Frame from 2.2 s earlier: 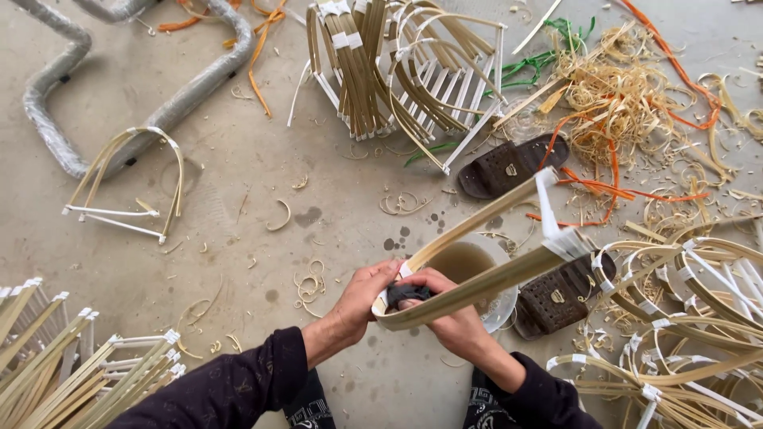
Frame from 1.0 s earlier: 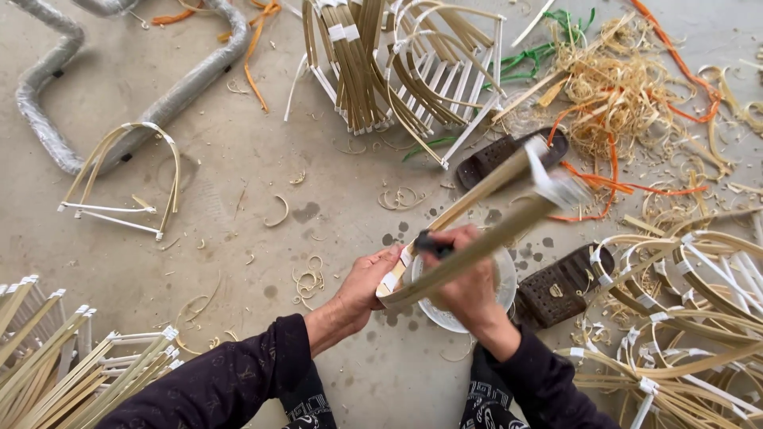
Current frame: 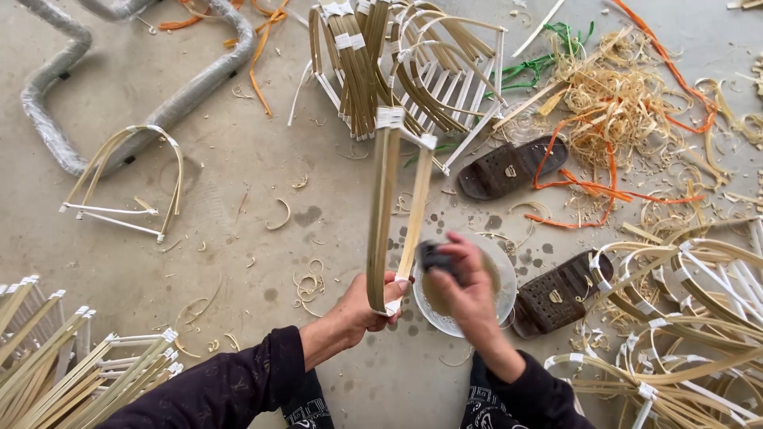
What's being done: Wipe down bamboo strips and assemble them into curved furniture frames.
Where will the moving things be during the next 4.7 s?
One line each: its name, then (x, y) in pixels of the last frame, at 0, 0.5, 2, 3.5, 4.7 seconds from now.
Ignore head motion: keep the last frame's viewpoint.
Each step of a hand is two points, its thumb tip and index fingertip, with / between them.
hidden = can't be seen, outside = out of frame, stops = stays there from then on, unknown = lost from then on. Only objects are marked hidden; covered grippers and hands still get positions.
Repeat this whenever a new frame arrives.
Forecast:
arched bamboo frame with white crossbars: (397, 214) (473, 249) (431, 308) (400, 291) (482, 298)
dark wiping cloth: (439, 260) (477, 215) (461, 242) (486, 258) (470, 235)
left hand: (405, 283)/(409, 289) (421, 309)/(433, 309) (404, 287)/(421, 294) (396, 281)/(414, 286) (407, 311)/(413, 303)
right hand: (439, 270)/(448, 249) (468, 221)/(485, 209) (449, 244)/(442, 237) (477, 256)/(464, 234) (453, 233)/(443, 231)

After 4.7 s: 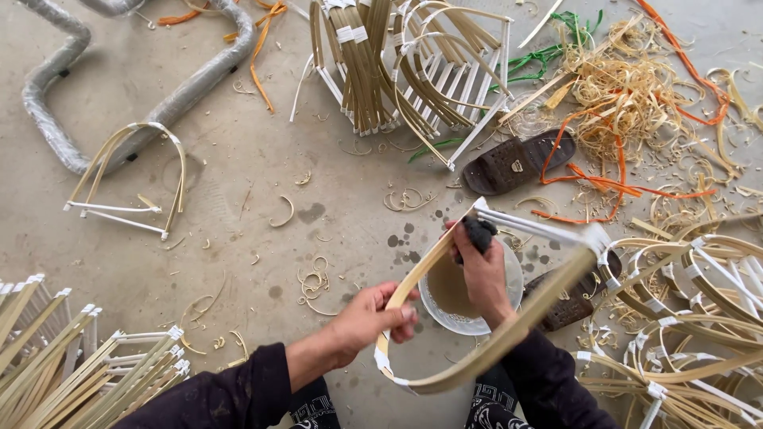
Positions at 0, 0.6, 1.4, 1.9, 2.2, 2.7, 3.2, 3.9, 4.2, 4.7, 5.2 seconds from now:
arched bamboo frame with white crossbars: (489, 298) (460, 190) (542, 331) (516, 329) (519, 320) (530, 331) (512, 322) (524, 312) (523, 286) (516, 290) (488, 259)
dark wiping cloth: (477, 234) (429, 292) (469, 250) (450, 258) (475, 257) (467, 264) (486, 260) (458, 262) (484, 253) (462, 258) (494, 249)
left hand: (412, 311)/(419, 302) (353, 250)/(375, 285) (404, 284)/(407, 260) (416, 309)/(430, 301) (413, 308)/(428, 289) (418, 305)/(431, 290) (409, 314)/(425, 297) (422, 299)/(426, 292) (414, 307)/(425, 302) (407, 307)/(421, 301) (395, 300)/(403, 273)
right hand: (459, 232)/(449, 230) (432, 279)/(404, 268) (446, 248)/(446, 253) (429, 258)/(438, 250) (456, 253)/(450, 236) (446, 257)/(437, 256) (460, 252)/(455, 247) (438, 265)/(443, 258) (463, 253)/(455, 239) (442, 255)/(434, 253) (475, 257)/(495, 224)

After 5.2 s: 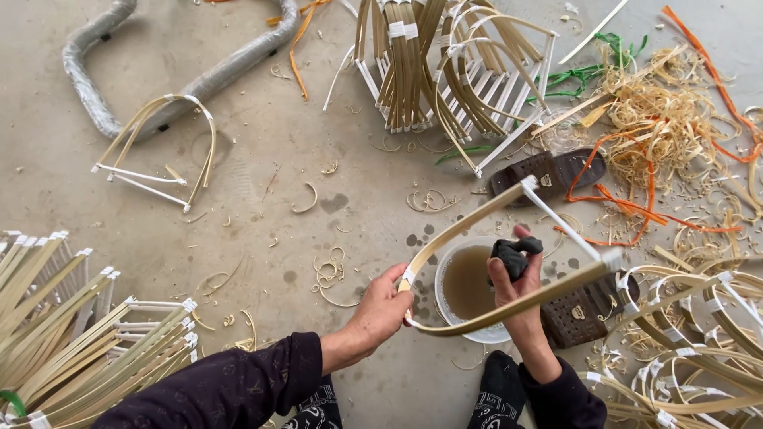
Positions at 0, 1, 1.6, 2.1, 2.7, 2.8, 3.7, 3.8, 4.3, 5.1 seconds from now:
arched bamboo frame with white crossbars: (507, 265) (528, 296) (547, 309) (532, 272) (526, 294) (507, 284) (506, 307) (515, 312) (507, 303) (497, 352)
dark wiping cloth: (514, 255) (434, 283) (485, 261) (481, 266) (521, 241) (483, 258) (492, 253) (445, 280) (509, 245) (472, 274)
left hand: (409, 295)/(419, 270) (417, 302)/(423, 263) (425, 298)/(437, 265) (422, 292)/(437, 262) (422, 323)/(443, 304) (417, 329)/(438, 312) (406, 325)/(422, 298) (411, 324)/(432, 302) (404, 327)/(422, 309) (443, 303)/(443, 304)
right hand: (494, 261)/(516, 231) (424, 286)/(430, 278) (471, 263)/(477, 253) (472, 268)/(477, 251) (525, 233)/(523, 236) (478, 254)/(478, 252) (493, 245)/(485, 252) (441, 272)/(438, 278) (514, 235)/(511, 240) (472, 262)/(469, 253)

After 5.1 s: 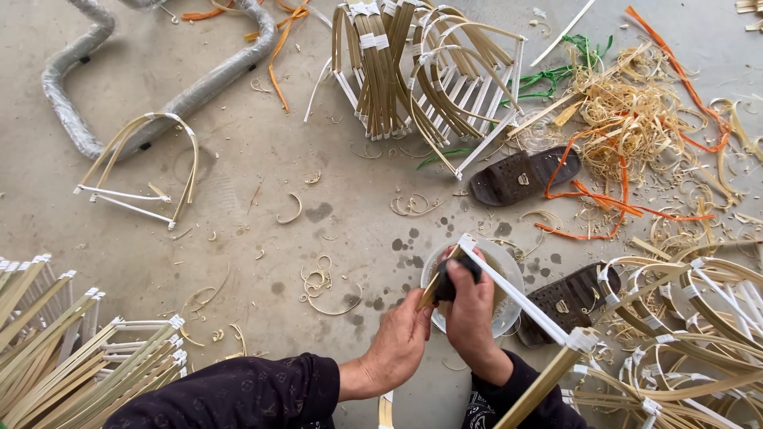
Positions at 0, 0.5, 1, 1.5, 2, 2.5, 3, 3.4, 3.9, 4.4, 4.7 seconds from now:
arched bamboo frame with white crossbars: (483, 352) (489, 352) (490, 354) (471, 344) (491, 327) (484, 274) (478, 237) hidden hidden hidden hidden
dark wiping cloth: (457, 275) (463, 271) (460, 275) (457, 276) (483, 272) (468, 276) (493, 299) (729, 399) (511, 332) (504, 338) (500, 340)
left hand: (429, 306)/(429, 307) (433, 309)/(435, 311) (431, 303)/(433, 308) (419, 310)/(425, 311) (432, 336)/(433, 326) unknown
right hand: (456, 264)/(453, 255) (457, 267)/(456, 260) (465, 267)/(456, 259) (453, 269)/(443, 254) (481, 262)/(470, 254) (467, 271)/(456, 280) (491, 292)/(479, 280) (753, 394)/(745, 369) (508, 324)/(503, 306) (495, 330)/(493, 316) (490, 334)/(490, 320)

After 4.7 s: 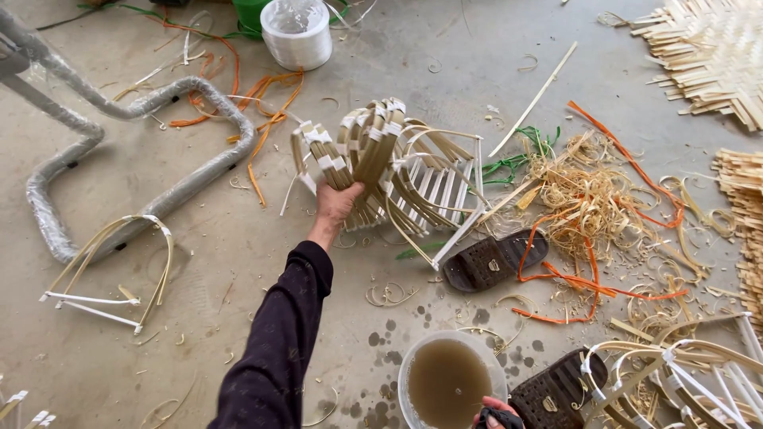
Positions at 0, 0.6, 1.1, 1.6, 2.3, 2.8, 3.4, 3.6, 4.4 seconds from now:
dark wiping cloth: (498, 419) (476, 416) (476, 417) (475, 414) (407, 406) (403, 410) (414, 371) (403, 372) (426, 378)
bundle of arched bamboo frames: (352, 164) (274, 290) (271, 294) (275, 272) stops
arched bamboo frame with white crossbars: hidden hidden hidden (258, 379) (380, 356) (436, 376) (388, 369) (406, 381) (401, 378)
left hand: (363, 186)/(354, 172) (274, 348)/(261, 334) (271, 361)/(251, 316) (265, 369)/(271, 374) outside (366, 427)/(367, 412) outside outside outside
right hand: (487, 413)/(485, 396) (468, 409)/(464, 391) (468, 408)/(462, 388) (466, 405)/(462, 386) (394, 408)/(390, 384) (390, 411)/(389, 393) (395, 374)/(401, 364) (397, 375)/(404, 362) (417, 370)/(417, 366)

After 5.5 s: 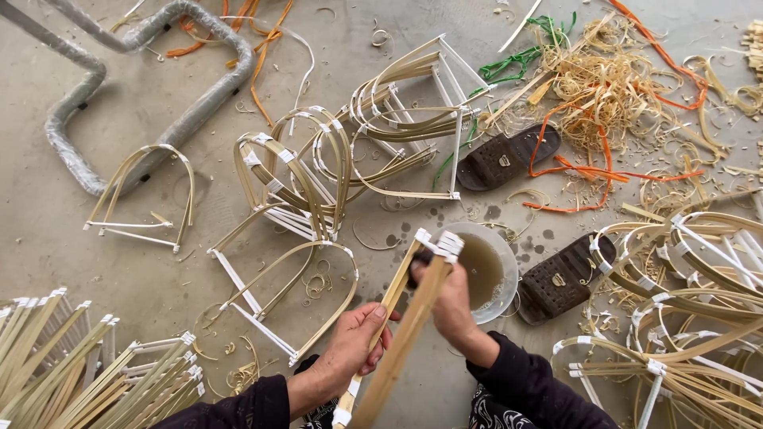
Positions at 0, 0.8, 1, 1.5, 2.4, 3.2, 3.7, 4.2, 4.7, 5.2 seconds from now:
dark wiping cloth: (420, 267) (426, 271) (409, 283) (422, 274) (463, 245) (422, 292) (467, 238) (450, 275) (421, 281) (407, 287)
arched bamboo frame with white crossbars: (399, 328) (406, 334) (392, 326) (417, 338) (476, 322) (510, 298) (477, 311) (389, 231) (431, 232) (476, 323)
left hand: (381, 309)/(399, 323) (380, 313)/(397, 329) (374, 315)/(389, 331) (378, 315)/(393, 333) (397, 318)/(404, 302) (406, 336)/(410, 313) (410, 350)/(404, 330) (308, 217)/(334, 254) (348, 251)/(370, 294) (404, 321)/(395, 318)
right hand: (420, 261)/(422, 251) (429, 257)/(427, 257) (408, 287)/(409, 277) (411, 265)/(410, 267) (458, 236)/(454, 232) (403, 296)/(404, 280) (460, 228)/(456, 229) (437, 268)/(431, 262) (406, 274)/(401, 277) (388, 290)/(393, 282)

